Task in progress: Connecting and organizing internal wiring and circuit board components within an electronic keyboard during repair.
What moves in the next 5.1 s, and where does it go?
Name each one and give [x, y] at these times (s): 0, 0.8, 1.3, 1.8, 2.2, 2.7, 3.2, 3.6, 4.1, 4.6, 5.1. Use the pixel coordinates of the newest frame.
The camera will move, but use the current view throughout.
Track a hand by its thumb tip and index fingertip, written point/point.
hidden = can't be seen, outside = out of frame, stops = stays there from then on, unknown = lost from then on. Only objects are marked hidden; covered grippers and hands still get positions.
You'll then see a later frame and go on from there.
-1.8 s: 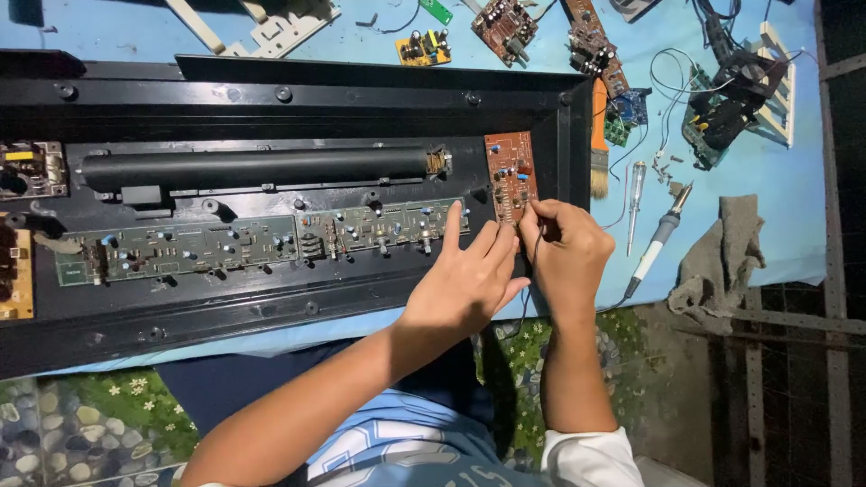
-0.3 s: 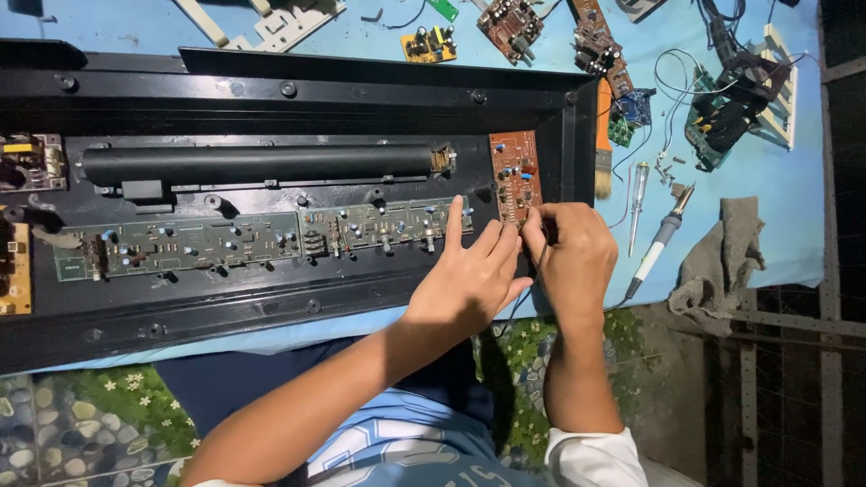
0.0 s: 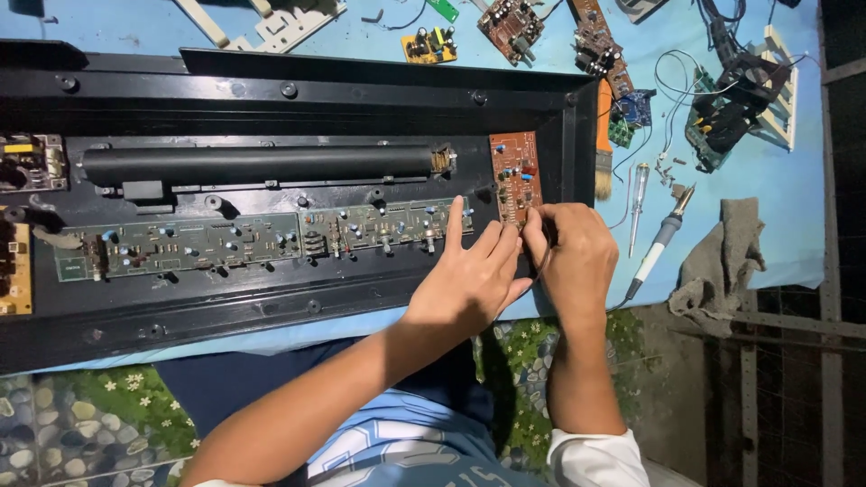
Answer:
thin black wire: [534, 276] [536, 276] [536, 275] [537, 274] [537, 274] [538, 273] [535, 273] [536, 271] [534, 269] [532, 266] [516, 268]
left hand: [535, 275]/[513, 231] [534, 275]/[511, 230] [535, 275]/[512, 232] [536, 275]/[513, 230] [536, 273]/[514, 229] [536, 273]/[513, 228] [533, 273]/[513, 230] [533, 273]/[514, 228] [531, 272]/[515, 232] [532, 325]/[542, 303] [511, 310]/[495, 287]

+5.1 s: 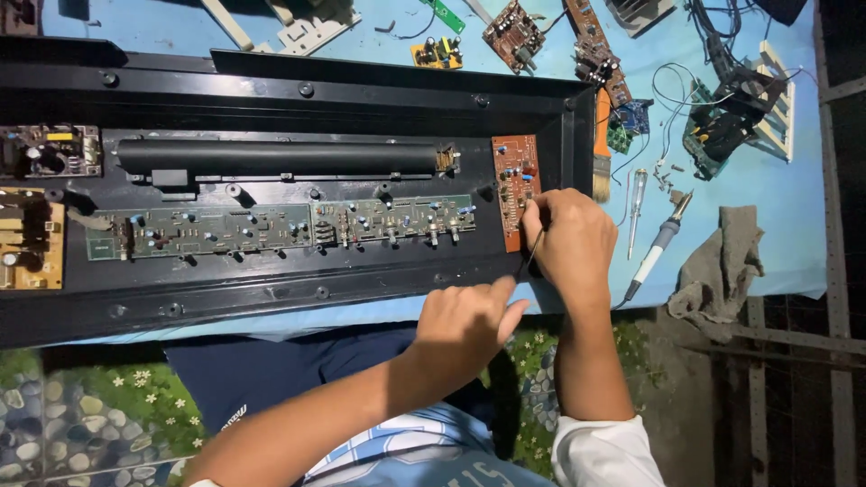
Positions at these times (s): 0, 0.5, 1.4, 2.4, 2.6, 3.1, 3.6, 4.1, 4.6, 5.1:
thin black wire: [525, 266] [519, 270] [514, 269] [527, 254] [527, 241] [520, 226] [540, 218] [522, 220] [521, 216] [512, 187]
left hand: [520, 306]/[504, 285] [486, 300]/[484, 317] [440, 310]/[454, 281] [470, 301]/[450, 301] [452, 287]/[444, 253] [452, 275]/[454, 262] [407, 263]/[414, 256] [465, 272]/[468, 248] [431, 263]/[448, 249] [401, 231]/[398, 211]
right hand: [537, 202]/[538, 208] [537, 203]/[537, 206] [533, 213]/[542, 199] [497, 298]/[496, 285] [491, 294]/[492, 281] [482, 270]/[476, 270] [509, 248]/[505, 245] [488, 254]/[484, 254] [486, 257]/[484, 256] [487, 213]/[481, 210]

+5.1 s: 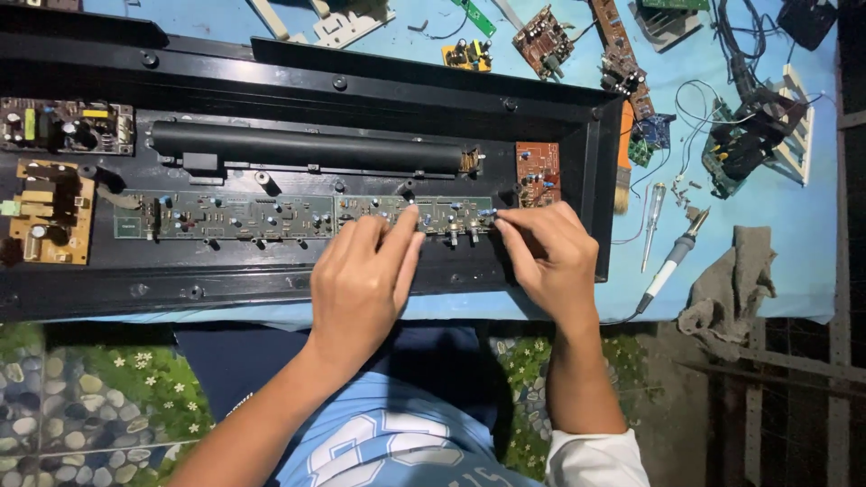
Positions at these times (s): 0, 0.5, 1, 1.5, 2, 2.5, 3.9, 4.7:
thin black wire: [530, 192] [540, 174] [548, 166] [550, 166] [550, 165] [544, 164] [532, 170] [534, 172]
left hand: [419, 230]/[417, 209] [429, 233]/[415, 208] [421, 232]/[416, 208] [420, 232]/[415, 210] [421, 233]/[416, 209] [419, 233]/[414, 209] [482, 215]/[488, 215] [467, 211]/[480, 212]
right hand: [504, 217]/[498, 213] [497, 207]/[495, 207] [498, 207]/[497, 209] [497, 205]/[497, 207] [491, 209]/[493, 211] [487, 206]/[493, 213] [507, 218]/[506, 223] [508, 219]/[507, 226]

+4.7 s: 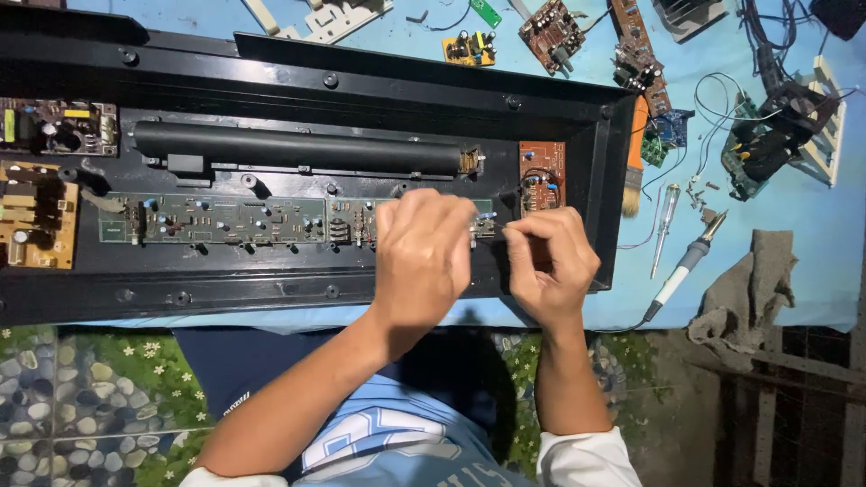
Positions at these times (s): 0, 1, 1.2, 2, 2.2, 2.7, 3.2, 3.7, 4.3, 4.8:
left hand: [465, 213]/[479, 214] [502, 231]/[510, 220] [476, 219]/[483, 213] [493, 240]/[509, 232] [489, 240]/[510, 233] [480, 235]/[498, 229] [410, 224]/[411, 208] [398, 237]/[413, 219] stops
right hand: [510, 221]/[509, 227] [534, 224]/[533, 228] [540, 226]/[539, 228] [525, 231]/[524, 233] [523, 234]/[524, 236] [499, 232]/[501, 235] [482, 218]/[473, 212] [482, 219]/[478, 214] stops

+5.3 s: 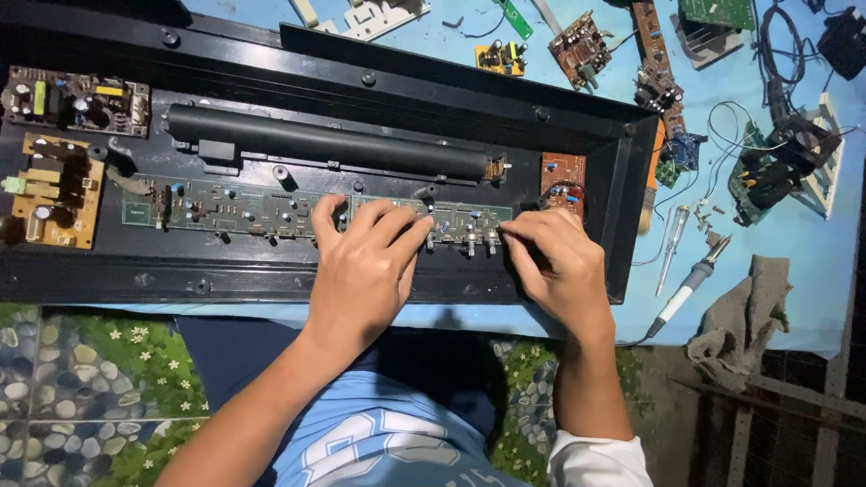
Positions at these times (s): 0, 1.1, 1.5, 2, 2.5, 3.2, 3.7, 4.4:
thin black wire: [566, 184] [568, 185] [567, 185] [570, 187] [570, 187] [571, 191] [548, 197] [560, 190]
right hand: [509, 231]/[500, 224] [503, 228]/[501, 224] [502, 227]/[498, 221] [504, 224]/[498, 223] [501, 224]/[495, 227] [486, 230]/[481, 207] [593, 216]/[602, 185] [605, 228]/[607, 215]

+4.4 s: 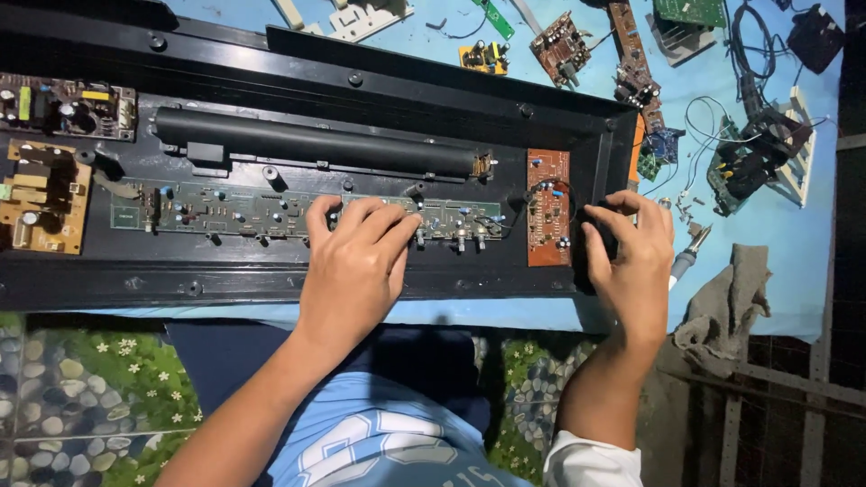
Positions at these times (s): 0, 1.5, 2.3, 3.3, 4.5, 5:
thin black wire: [541, 185] [518, 222] [553, 250] [563, 279] [565, 269] [552, 267]
left hand: [404, 235]/[421, 220] [424, 232]/[429, 204] [546, 255]/[553, 258] [537, 273]/[546, 276] [530, 271]/[543, 271] [524, 268]/[536, 268]
right hand: [586, 221]/[586, 208] [581, 211]/[582, 205] [560, 249]/[561, 250] [598, 251]/[590, 252] [607, 245]/[600, 251] [568, 257]/[580, 253]

